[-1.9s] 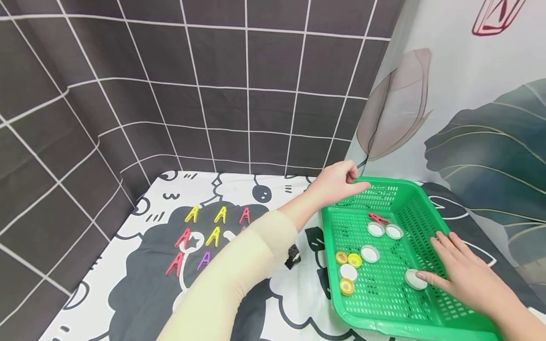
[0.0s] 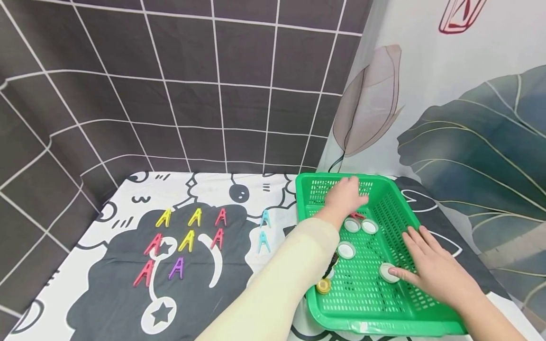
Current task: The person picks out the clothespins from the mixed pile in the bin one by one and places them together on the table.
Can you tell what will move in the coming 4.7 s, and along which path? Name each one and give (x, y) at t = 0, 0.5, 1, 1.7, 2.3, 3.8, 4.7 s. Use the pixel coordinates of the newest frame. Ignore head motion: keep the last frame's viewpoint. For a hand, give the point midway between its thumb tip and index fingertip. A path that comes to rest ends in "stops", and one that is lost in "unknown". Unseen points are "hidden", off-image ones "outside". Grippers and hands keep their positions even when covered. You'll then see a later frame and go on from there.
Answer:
red clothespin: (357, 215) (357, 215) (361, 219) (367, 224) (366, 225) (396, 168) (377, 168)
white bottle cap: (369, 226) (369, 226) (369, 226) (371, 237) (372, 244) stops
left hand: (367, 191) (366, 207) (365, 218) (372, 225) (367, 230) (405, 173) (383, 170)

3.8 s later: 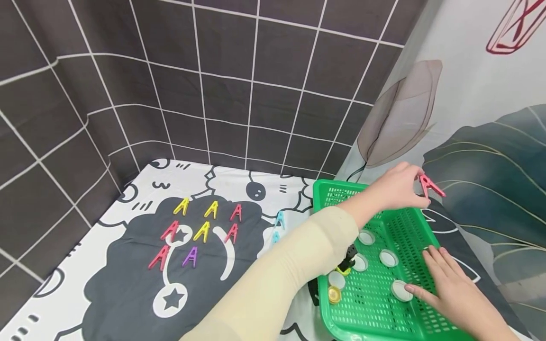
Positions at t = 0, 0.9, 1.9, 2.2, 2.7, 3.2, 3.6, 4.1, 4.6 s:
red clothespin: (428, 185) (409, 182) (333, 188) (322, 196) (278, 223) (255, 238) (240, 249) (228, 258) (226, 260)
left hand: (433, 190) (411, 185) (332, 191) (319, 198) (276, 225) (253, 242) (238, 251) (227, 260) (226, 262)

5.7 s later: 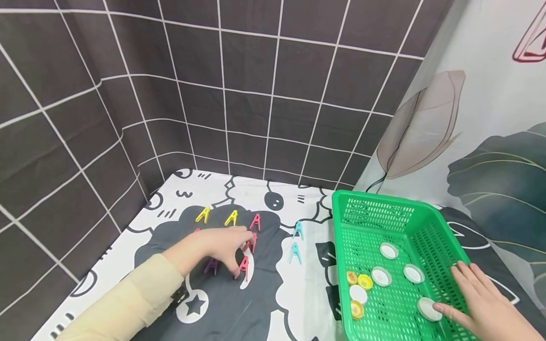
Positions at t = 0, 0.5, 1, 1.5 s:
left hand: (248, 262) (250, 237) (228, 209) (217, 210)

